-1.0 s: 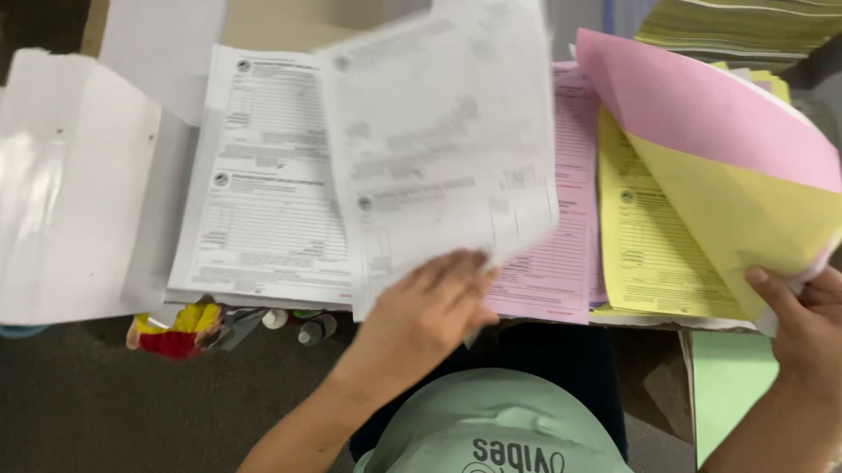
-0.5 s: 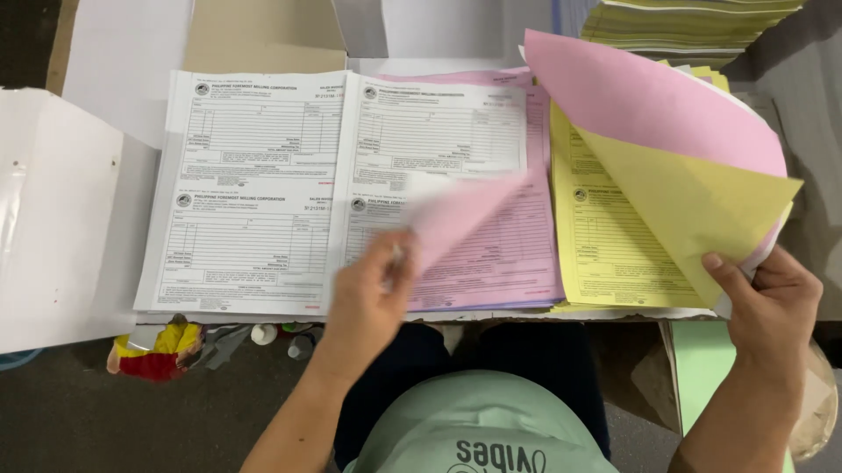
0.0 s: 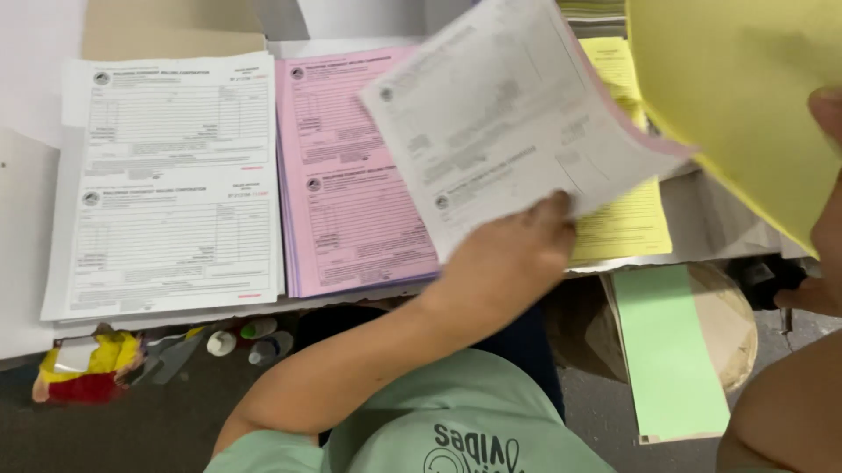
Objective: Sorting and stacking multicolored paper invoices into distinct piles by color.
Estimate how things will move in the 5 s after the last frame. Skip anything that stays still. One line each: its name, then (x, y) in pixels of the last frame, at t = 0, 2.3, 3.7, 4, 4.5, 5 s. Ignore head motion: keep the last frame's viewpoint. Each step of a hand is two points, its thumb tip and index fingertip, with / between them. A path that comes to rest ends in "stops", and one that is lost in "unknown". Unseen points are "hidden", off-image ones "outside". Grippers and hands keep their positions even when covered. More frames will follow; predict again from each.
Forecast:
bundle of white, pink and yellow invoices: (743, 105) hidden (611, 146) (612, 150) (749, 105) (561, 139)
white invoice sheet: (171, 187) (61, 148) (380, 172) (383, 175) (373, 109) (496, 230)
pink invoice sheet: (349, 177) (349, 177) (478, 224) (455, 219) (480, 83) hidden
left hand: (546, 246)/(549, 234) (98, 241)/(64, 221) (432, 271)/(410, 267) (415, 255)/(407, 247) (422, 220)/(462, 164) (567, 264)/(565, 260)

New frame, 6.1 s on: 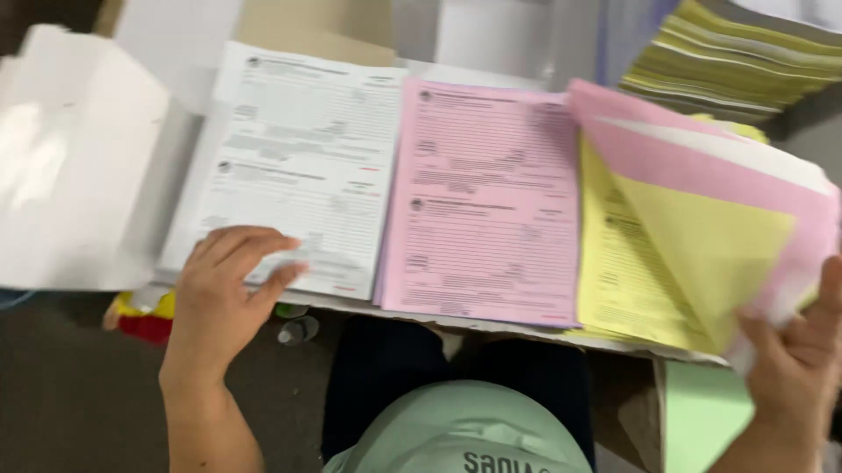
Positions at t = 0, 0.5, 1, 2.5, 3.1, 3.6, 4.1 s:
bundle of white, pink and yellow invoices: (710, 210) (696, 196) (689, 191) (710, 197) (792, 148) (728, 161) (663, 174)
white invoice sheet: (296, 171) (284, 168) (208, 90) (488, 189) (576, 181) (649, 175) (605, 250)
pink invoice sheet: (484, 204) (484, 204) (484, 204) (535, 257) (464, 82) (688, 129) hidden
left hand: (312, 260)/(298, 239) (268, 274)/(262, 264) (243, 229)/(257, 203) (498, 294)/(475, 282) (401, 169)/(426, 140) (646, 273)/(658, 253) (636, 306)/(636, 301)
right hand: (746, 311)/(828, 272) (736, 312)/(734, 286) (743, 306)/(735, 279) (741, 299)/(736, 274) outside unknown

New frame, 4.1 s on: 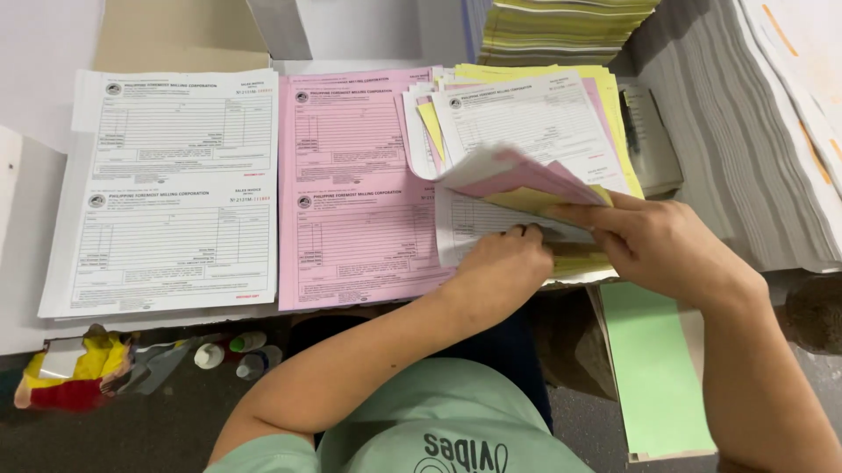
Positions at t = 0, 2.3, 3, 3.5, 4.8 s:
bundle of white, pink and yellow invoices: (520, 147) (568, 153) (570, 158) (575, 165) (741, 90)
white invoice sheet: (174, 191) (165, 193) (102, 148) (362, 173) (486, 183)
pink invoice sheet: (358, 191) (358, 191) (358, 191) (358, 191) (578, 218)
left hand: (525, 270)/(526, 265) (190, 304)/(183, 290) (95, 244)/(42, 219) (385, 290)/(386, 277) (519, 267)/(536, 232)
right hand: (598, 238)/(571, 219) (621, 233)/(624, 212) (612, 237)/(609, 223) (603, 235)/(605, 222) (749, 192)/(730, 169)

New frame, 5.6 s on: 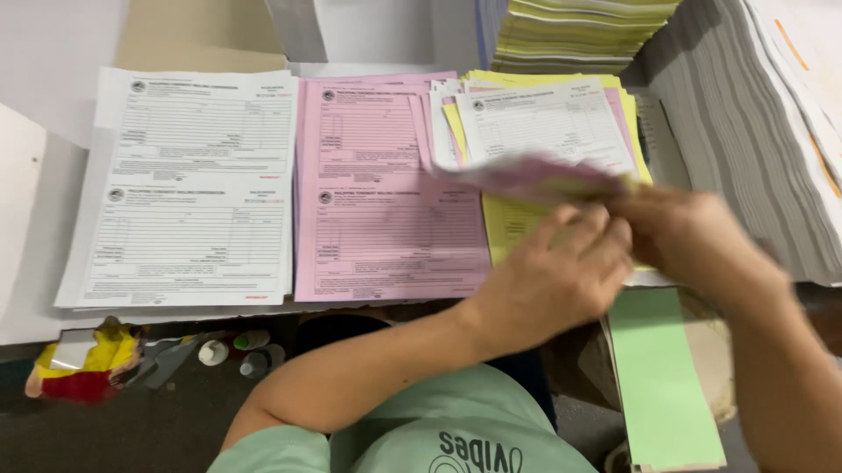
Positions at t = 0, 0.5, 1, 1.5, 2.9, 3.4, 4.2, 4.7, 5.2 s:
bundle of white, pink and yellow invoices: (539, 145) (555, 150) (519, 105) (531, 124) (553, 155) (553, 141) (480, 208) (502, 190) (468, 213)
left hand: (589, 266)/(593, 249) (433, 158)/(351, 116) (349, 105)/(288, 53) (376, 163)/(310, 104) (383, 204)/(343, 166) (358, 187)/(328, 150) (378, 203)/(373, 150) (361, 226)/(248, 173) (346, 219)/(234, 147)

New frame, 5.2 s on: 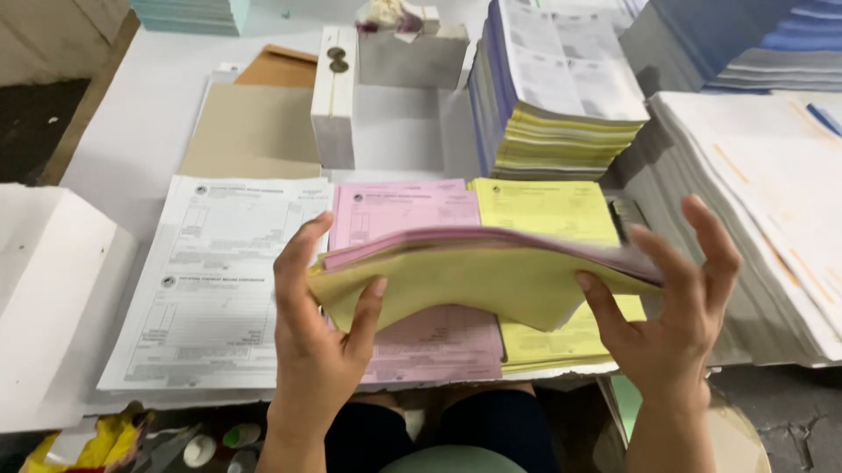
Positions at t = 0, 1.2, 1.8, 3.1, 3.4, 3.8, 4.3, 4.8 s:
bundle of white, pink and yellow invoices: (480, 276) (503, 267) (525, 261) (460, 238) (436, 278) (454, 304) (421, 307) (501, 197)
left hand: (385, 281)/(316, 228) (370, 280)/(362, 243) (368, 278)/(369, 255) unknown
right hand: (578, 269)/(640, 225) (581, 289)/(595, 263) (584, 284)/(595, 261) (536, 305)/(534, 277) (515, 346)/(515, 292) (538, 369)/(543, 304) (518, 324)/(514, 307) (596, 259)/(612, 221)

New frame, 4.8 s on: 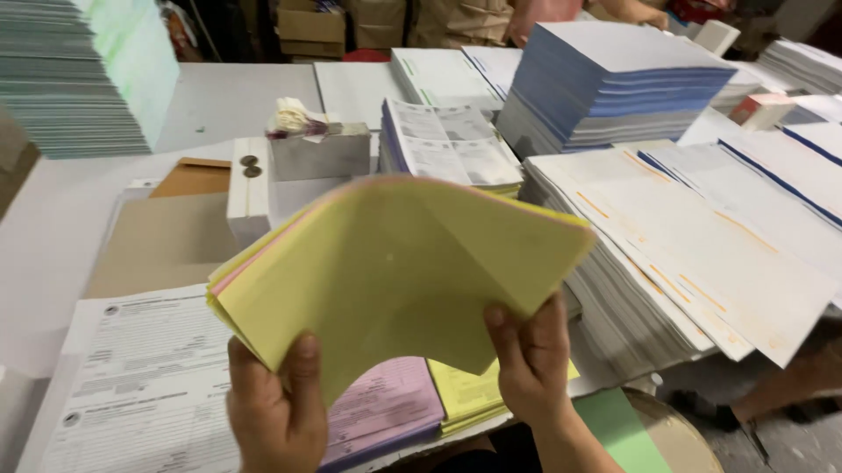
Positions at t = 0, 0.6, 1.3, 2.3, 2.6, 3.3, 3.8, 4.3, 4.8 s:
bundle of white, pink and yellow invoices: (401, 276) (420, 302) (438, 307) (446, 308) (440, 314) (362, 174) (337, 206) (327, 211) (339, 214)
left hand: (306, 340)/(284, 311) (327, 345)/(323, 322) (332, 360)/(327, 337) (339, 375)/(336, 356) (339, 378)/(328, 352) (361, 385)/(328, 336) (386, 385)/(367, 343) (386, 388)/(368, 346) (372, 369)/(365, 334)
right hand: (488, 317)/(494, 283) (460, 329)/(460, 316) (458, 351)/(458, 340) (454, 363)/(449, 353) (461, 372)/(462, 358) (401, 205)/(406, 198) (368, 224)/(383, 203) (362, 212)/(360, 180) (393, 154)/(386, 134)

